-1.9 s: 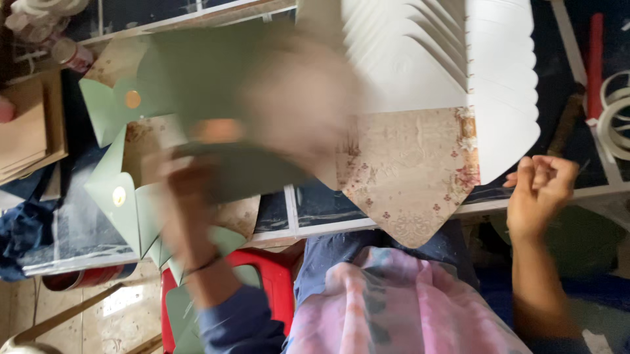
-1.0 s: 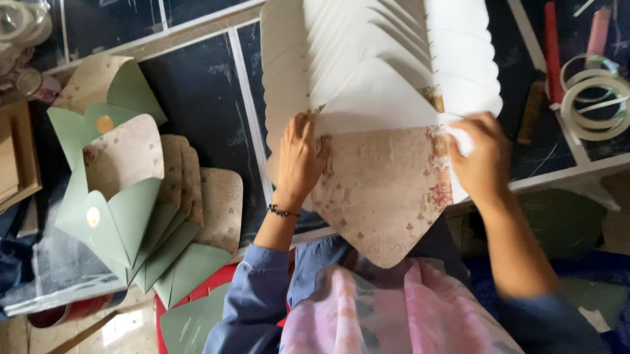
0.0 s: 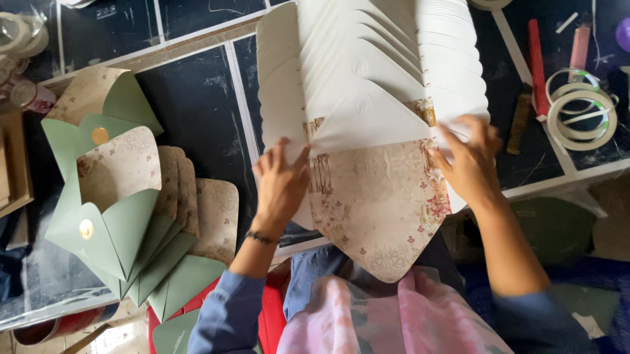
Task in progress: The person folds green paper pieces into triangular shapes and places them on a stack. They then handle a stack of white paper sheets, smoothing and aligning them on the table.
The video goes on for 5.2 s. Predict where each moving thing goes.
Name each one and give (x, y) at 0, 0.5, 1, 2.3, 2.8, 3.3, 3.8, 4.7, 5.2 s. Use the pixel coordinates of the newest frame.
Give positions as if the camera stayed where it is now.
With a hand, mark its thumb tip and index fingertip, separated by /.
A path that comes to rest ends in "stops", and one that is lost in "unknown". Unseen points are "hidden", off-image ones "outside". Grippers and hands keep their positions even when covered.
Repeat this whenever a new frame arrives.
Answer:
green envelope with floral lining: (374, 182) (375, 188) (374, 188) (377, 198) (384, 205) (82, 181) (104, 191) stops
green envelope with floral lining: hidden hidden hidden (369, 126) (369, 126) (371, 146) (371, 170) (375, 175) (376, 174)
left hand: (304, 174)/(307, 154) (346, 209)/(328, 163) (357, 208)/(335, 171) (385, 207)/(389, 170) (362, 203)/(347, 164) (65, 222)/(50, 246) (300, 159)/(295, 137) (320, 157)/(309, 143) (311, 157)/(309, 144)
right hand: (437, 157)/(441, 132) (401, 199)/(409, 169) (396, 199)/(407, 170) (365, 179)/(370, 149) (413, 173)/(416, 159) (467, 154)/(468, 169) (466, 156)/(468, 154) (424, 141)/(429, 131) (425, 141)/(430, 130)

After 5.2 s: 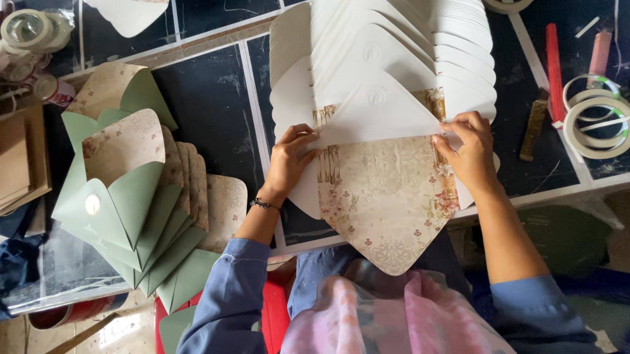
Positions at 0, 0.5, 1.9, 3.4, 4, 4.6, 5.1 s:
green envelope with floral lining: (386, 175) (386, 175) (386, 178) (387, 190) (278, 124) (101, 187) (101, 187)
green envelope with floral lining: hidden hidden hidden (393, 135) (393, 135) (380, 172) (386, 170)
left hand: (321, 156)/(320, 143) (304, 171)/(289, 139) (367, 197)/(354, 161) (373, 179)/(350, 142) (233, 167)/(227, 169) (168, 181)/(148, 163) (335, 148)/(319, 131)
right hand: (437, 143)/(442, 132) (480, 158)/(500, 128) (401, 195)/(412, 169) (391, 179)/(412, 141) (487, 144)/(490, 148) (477, 190)/(496, 206) (441, 139)/(444, 122)

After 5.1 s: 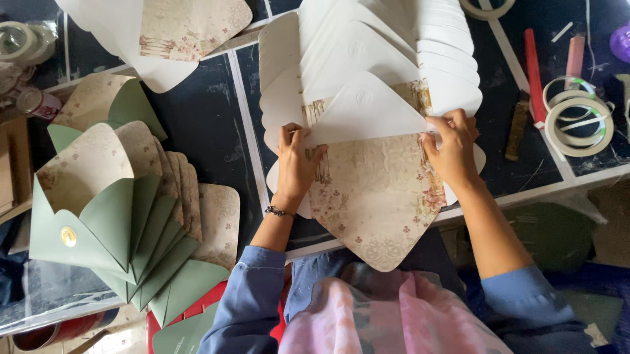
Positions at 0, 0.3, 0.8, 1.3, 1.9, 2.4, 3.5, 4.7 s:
green envelope with floral lining: (374, 175) (372, 175) (374, 175) (373, 183) (371, 187) (367, 191) (376, 200) (334, 168)
left hand: (326, 154)/(309, 138) (322, 152)/(307, 142) (304, 171)/(298, 142) (344, 206)/(333, 172) (349, 213)/(332, 173) (351, 212)/(338, 178) (362, 184)/(371, 140) (252, 216)/(264, 164)
right hand: (429, 142)/(430, 125) (425, 141)/(427, 129) (436, 151)/(450, 123) (416, 187)/(429, 142) (382, 201)/(399, 171) (385, 203)/(399, 173) (349, 243)/(345, 199) (464, 166)/(470, 157)

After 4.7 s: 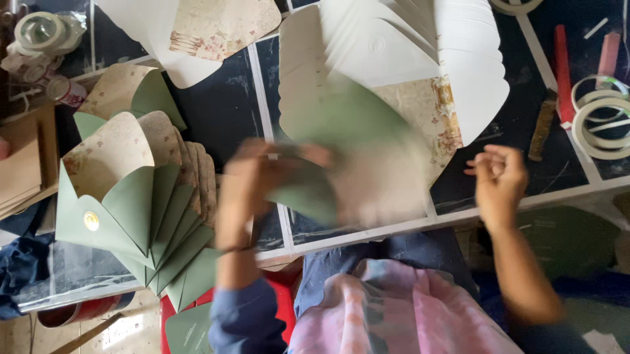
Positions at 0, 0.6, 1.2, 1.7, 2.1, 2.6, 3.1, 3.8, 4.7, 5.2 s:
green envelope with floral lining: (349, 162) (108, 172) stops
green envelope with floral lining: (408, 113) (383, 134) (394, 164) (393, 164) (393, 166) (395, 167) (388, 171) (388, 171) (388, 183) (390, 186)
left hand: (266, 208)/(279, 157) (121, 198)/(82, 211) (341, 150)/(321, 133) (338, 150)/(323, 135) (332, 157)/(328, 140) (337, 190)/(335, 161) (365, 194)/(351, 159) (363, 196)/(352, 160) (387, 183)/(402, 156) (372, 178)/(364, 134)
right hand: (482, 163)/(489, 154) (477, 146)/(480, 171) (442, 134)/(450, 113) (443, 133)/(445, 123) (446, 139)/(448, 123) (436, 175)/(446, 142) (404, 184)/(419, 158) (363, 221)/(362, 175) (399, 165)/(410, 168) (398, 173)/(422, 137)

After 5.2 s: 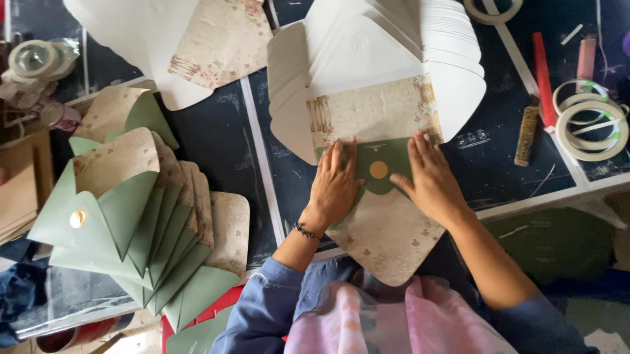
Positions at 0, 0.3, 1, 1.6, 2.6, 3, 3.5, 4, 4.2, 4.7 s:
green envelope with floral lining: (382, 197) (367, 192) (91, 206) stops
green envelope with floral lining: (372, 113) (372, 113) (376, 152) (378, 186) (376, 188) (372, 193) (371, 194) (372, 196) (374, 198) (372, 206)
left hand: (365, 189)/(354, 147) (320, 187)/(306, 167) (171, 190)/(147, 164) (332, 173)/(309, 160) (286, 202)/(280, 197) (356, 212)/(336, 180) (354, 215)/(337, 182) (344, 174)/(322, 133) (353, 153)/(345, 127) (374, 201)/(387, 174)
right hand: (389, 184)/(410, 147) (474, 153)/(472, 148) (467, 168)/(464, 183) (427, 154)/(433, 130) (467, 174)/(479, 160) (390, 205)/(407, 178) (391, 211)/(407, 178) (358, 241)/(353, 195) (358, 241)/(352, 195) (384, 195)/(390, 192)

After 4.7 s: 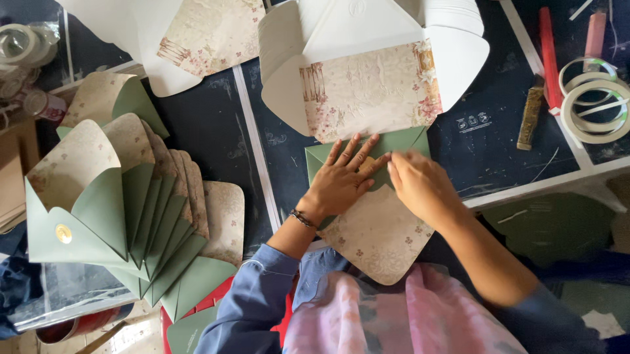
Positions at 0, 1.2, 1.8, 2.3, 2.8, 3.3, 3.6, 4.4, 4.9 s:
green envelope with floral lining: (372, 195) (53, 191) (80, 189) stops
green envelope with floral lining: (370, 90) (370, 90) (362, 174) (373, 182) (370, 184) (368, 191) (368, 187) (364, 191) (361, 192)
left hand: (375, 189)/(388, 161) (59, 239)/(23, 247) (312, 163)/(294, 136) (324, 170)/(304, 152) (318, 173)/(304, 156) (307, 177)/(306, 159) (284, 194)/(278, 181) (355, 212)/(334, 175) (350, 211)/(335, 174)
right hand: (385, 183)/(391, 180) (465, 91)/(471, 99) (464, 176)/(464, 192) (433, 143)/(434, 125) (429, 150)/(430, 139) (436, 155)/(431, 140) (472, 169)/(481, 154) (389, 198)/(408, 166) (379, 218)/(380, 180)

